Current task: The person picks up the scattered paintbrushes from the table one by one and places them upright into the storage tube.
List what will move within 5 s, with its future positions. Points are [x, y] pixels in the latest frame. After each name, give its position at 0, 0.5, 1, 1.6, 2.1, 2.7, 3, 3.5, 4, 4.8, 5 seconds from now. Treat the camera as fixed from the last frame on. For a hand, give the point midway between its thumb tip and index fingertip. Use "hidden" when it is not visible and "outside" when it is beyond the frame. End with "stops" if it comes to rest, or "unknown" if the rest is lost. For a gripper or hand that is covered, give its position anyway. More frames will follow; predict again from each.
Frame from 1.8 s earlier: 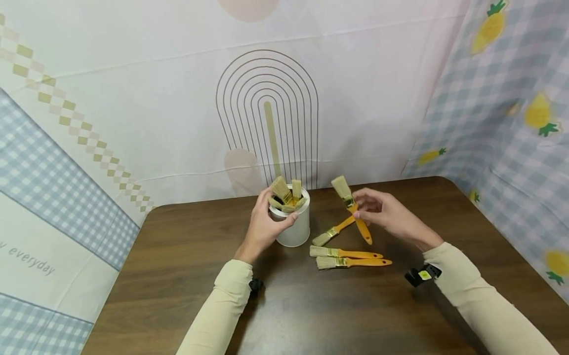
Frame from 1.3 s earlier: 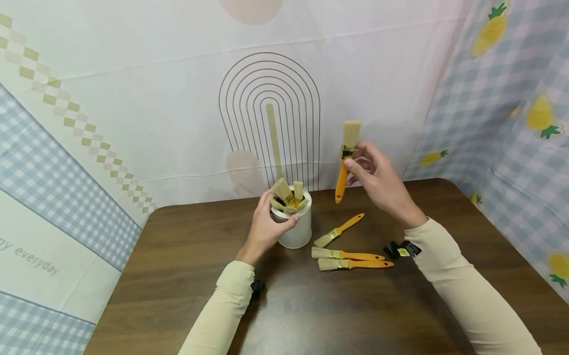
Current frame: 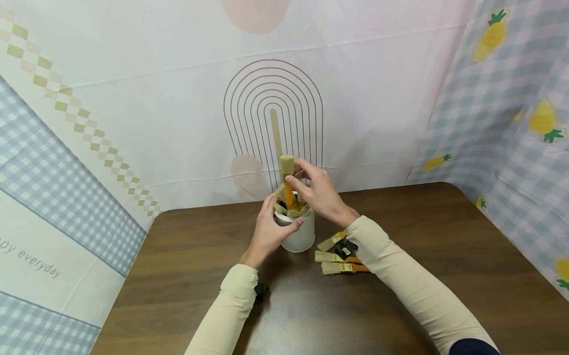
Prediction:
orange-handled paintbrush: [342, 235] [342, 235] [342, 235] [342, 235] [342, 235] [342, 235] [349, 234] [358, 232] [356, 233] [356, 209] [353, 190]
right hand: [287, 173] [285, 184] [280, 199] [279, 199] [319, 183] [349, 213] [357, 230] [365, 239] [353, 235] [355, 204] [355, 183]

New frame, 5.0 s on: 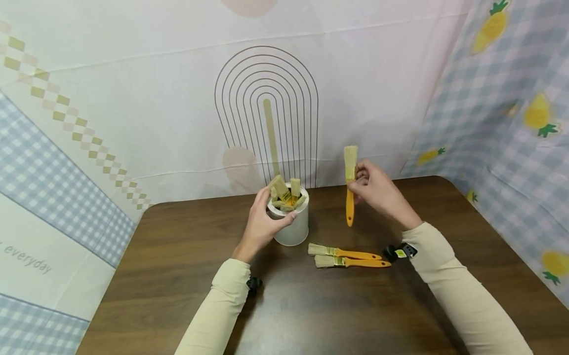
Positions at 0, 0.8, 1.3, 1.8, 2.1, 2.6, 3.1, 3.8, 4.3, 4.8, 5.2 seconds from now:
orange-handled paintbrush: [350, 186] [305, 167] [298, 185] [297, 199] hidden hidden hidden hidden hidden hidden hidden
orange-handled paintbrush: [345, 253] [345, 253] [345, 253] [345, 253] [345, 253] [345, 253] [345, 253] [345, 247] [343, 246] [339, 230] [339, 203]
right hand: [350, 178] [310, 156] [302, 168] [302, 191] [305, 188] [338, 215] [351, 248] [345, 246] [342, 246] [341, 234] [339, 204]

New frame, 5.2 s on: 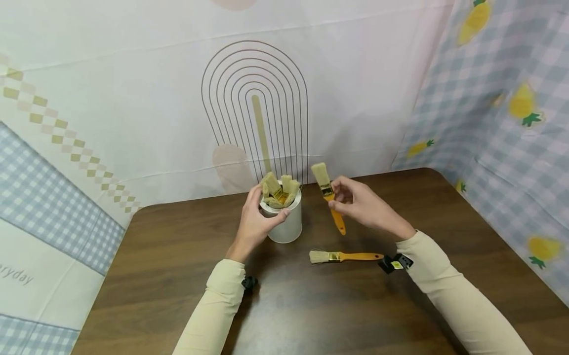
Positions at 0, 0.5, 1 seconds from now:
orange-handled paintbrush: [331, 199] [312, 154] [286, 163]
right hand: [331, 199] [311, 145] [287, 144]

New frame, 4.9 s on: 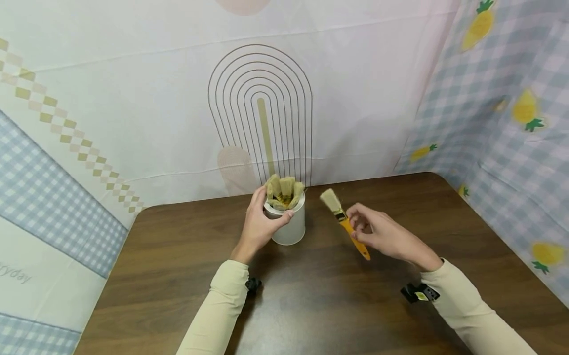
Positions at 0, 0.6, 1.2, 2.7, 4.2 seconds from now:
orange-handled paintbrush: [347, 225] [326, 165] [290, 157] [283, 195] hidden
right hand: [351, 227] [323, 162] [291, 144] [282, 194] [305, 194]

